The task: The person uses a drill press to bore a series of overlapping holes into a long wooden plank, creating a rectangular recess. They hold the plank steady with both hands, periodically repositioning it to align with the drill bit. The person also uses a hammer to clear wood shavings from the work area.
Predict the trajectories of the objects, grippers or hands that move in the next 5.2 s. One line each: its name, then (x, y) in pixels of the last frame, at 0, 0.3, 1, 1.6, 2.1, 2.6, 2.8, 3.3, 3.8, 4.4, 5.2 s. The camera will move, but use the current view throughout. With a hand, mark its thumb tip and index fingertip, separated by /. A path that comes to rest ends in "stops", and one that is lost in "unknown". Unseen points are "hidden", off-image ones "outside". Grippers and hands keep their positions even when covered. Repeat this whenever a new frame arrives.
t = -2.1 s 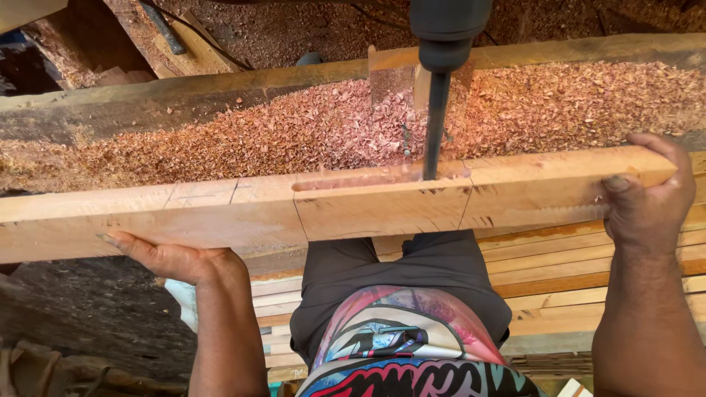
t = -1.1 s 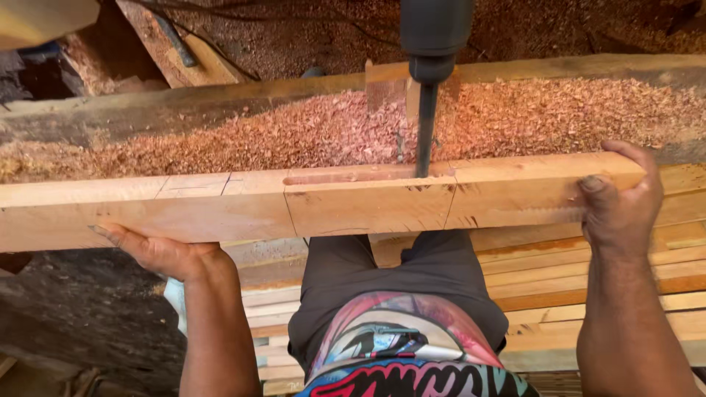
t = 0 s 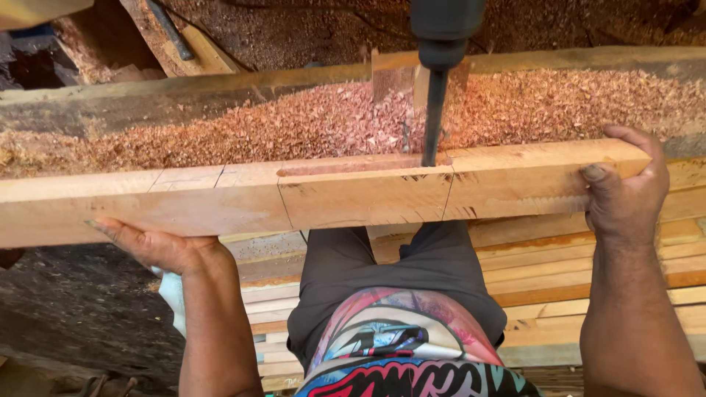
long wooden plank with slot: (316, 195) (309, 215) (303, 198) (292, 184) (335, 179) (337, 192) (313, 192) (307, 189) (329, 175) (342, 171) (291, 190)
left hand: (101, 233)/(106, 213) (108, 243)/(120, 217) (82, 232)/(99, 209) (39, 195)/(55, 178) (147, 183)/(160, 165) (119, 215)/(127, 207) (80, 220)/(92, 207) (89, 210)/(106, 194) (146, 198)/(165, 178) (212, 201)/(200, 199) (93, 201)/(119, 187)
right hand: (590, 174)/(607, 137) (566, 200)/(585, 166) (577, 184)/(594, 148) (563, 204)/(578, 168) (641, 223)/(654, 196) (651, 199)/(666, 161) (607, 182)/(628, 144) (594, 170)/(614, 135) (671, 162)/(690, 137) (701, 162)/outside (586, 179)/(622, 140)

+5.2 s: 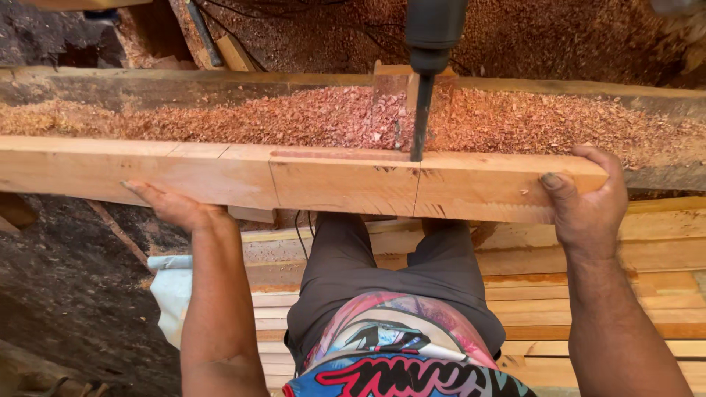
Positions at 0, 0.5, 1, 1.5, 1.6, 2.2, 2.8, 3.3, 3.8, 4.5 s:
long wooden plank with slot: (303, 180) (254, 196) (138, 275) outside outside (136, 336) (117, 352) (14, 329) (9, 186) outside
left hand: (125, 180)/(143, 178) (202, 178)/(213, 155) (69, 278)/(104, 225) outside outside (210, 252)/(203, 258) (176, 270)/(169, 273) (119, 252)/(99, 252) (78, 155)/(40, 165) (202, 132)/(189, 131)
right hand: (549, 174)/(576, 150) (628, 168)/(646, 154) (626, 191)/(614, 147) (403, 208)/(395, 174) (421, 209)/(414, 178) (577, 211)/(578, 197) (572, 201)/(569, 199) (541, 200)/(537, 204) (407, 198)/(421, 171) (198, 101)/(170, 60)

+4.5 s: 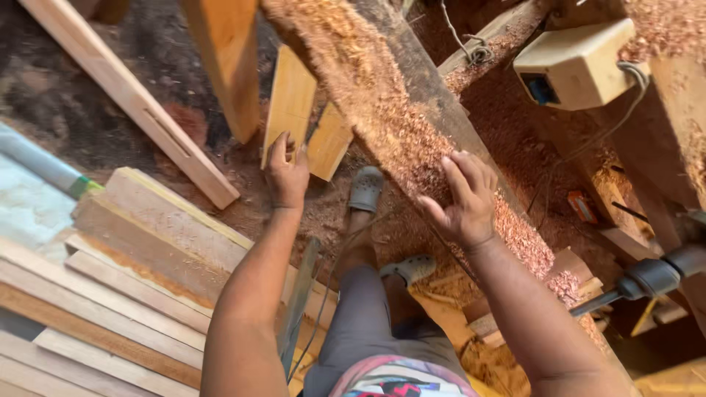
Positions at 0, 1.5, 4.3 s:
left hand: (302, 144)/(289, 129) (337, 199)/(332, 191) unknown
right hand: (416, 198)/(439, 159) (434, 255)/(453, 221) outside/(651, 383)

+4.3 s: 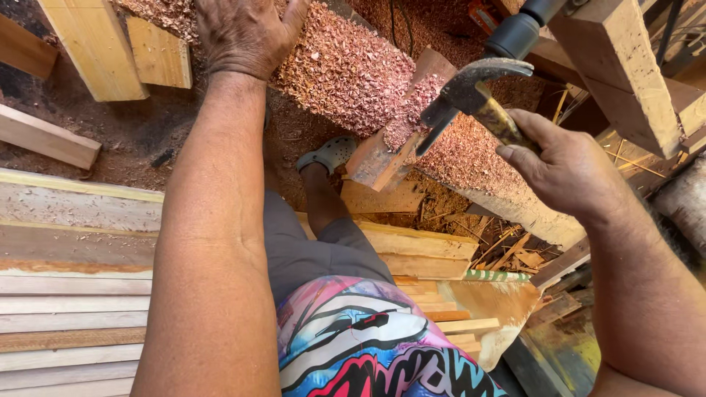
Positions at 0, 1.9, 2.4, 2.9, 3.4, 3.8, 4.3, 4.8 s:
claw hammer with yellow handle: (488, 105) (484, 107) (517, 94) (491, 120) (500, 124) (514, 124) (467, 177) (450, 167)
right hand: (498, 151)/(504, 118) (498, 150)/(502, 118) (515, 146)/(519, 112) (504, 160)/(510, 128) (503, 163)/(506, 134) (506, 170)/(516, 133) (463, 220)/(447, 214) (454, 208)/(437, 208)

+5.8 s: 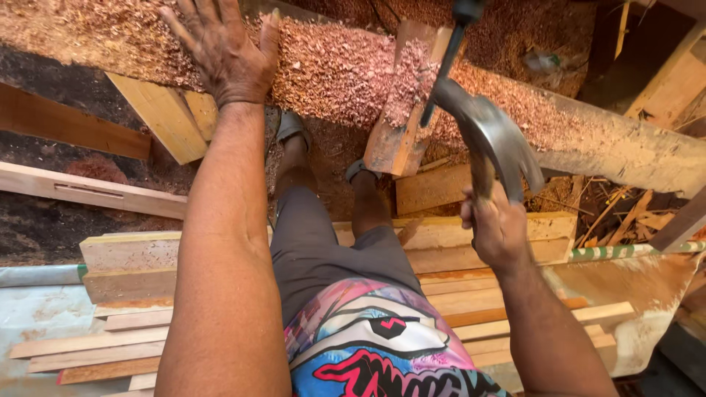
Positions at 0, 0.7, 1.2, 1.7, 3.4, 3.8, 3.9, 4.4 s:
long wooden plank with slot: (72, 124) (72, 124) (72, 124) (72, 124) hidden outside outside outside
claw hammer with yellow handle: (485, 154) (461, 134) (452, 149) (435, 153) (26, 97) stops
right hand: (477, 195)/(464, 190) (468, 178)/(455, 182) (459, 187)/(464, 190) (471, 186)/(497, 172) (346, 203)/(327, 170) (429, 196)/(430, 186) (430, 195)/(431, 184) (368, 220)/(371, 152)

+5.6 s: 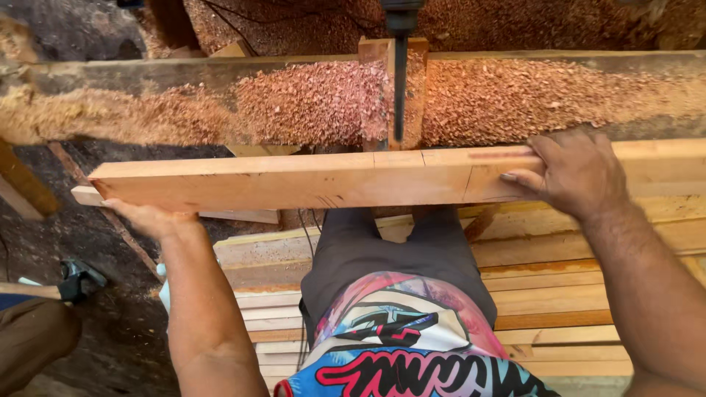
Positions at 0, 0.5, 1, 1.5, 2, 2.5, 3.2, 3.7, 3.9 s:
long wooden plank with slot: (386, 179) (365, 190) (360, 190) (356, 191) (358, 189) (359, 183) (363, 174) (364, 173) (369, 201)
left hand: (105, 205)/(118, 180) (232, 220)/(173, 192) (276, 210)/(235, 159) (275, 195)/(233, 159) (274, 192)/(233, 155) (276, 190)/(228, 149) (281, 184)/(232, 136) (285, 192)/(242, 139) (292, 213)/(252, 171)
right hand: (504, 184)/(536, 146) (503, 202)/(548, 156) (534, 183)/(572, 144) (526, 179)/(565, 146) (527, 176)/(566, 144) (531, 168)/(572, 137) (541, 161)/(582, 133) (538, 169)/(576, 143) (536, 191)/(569, 165)

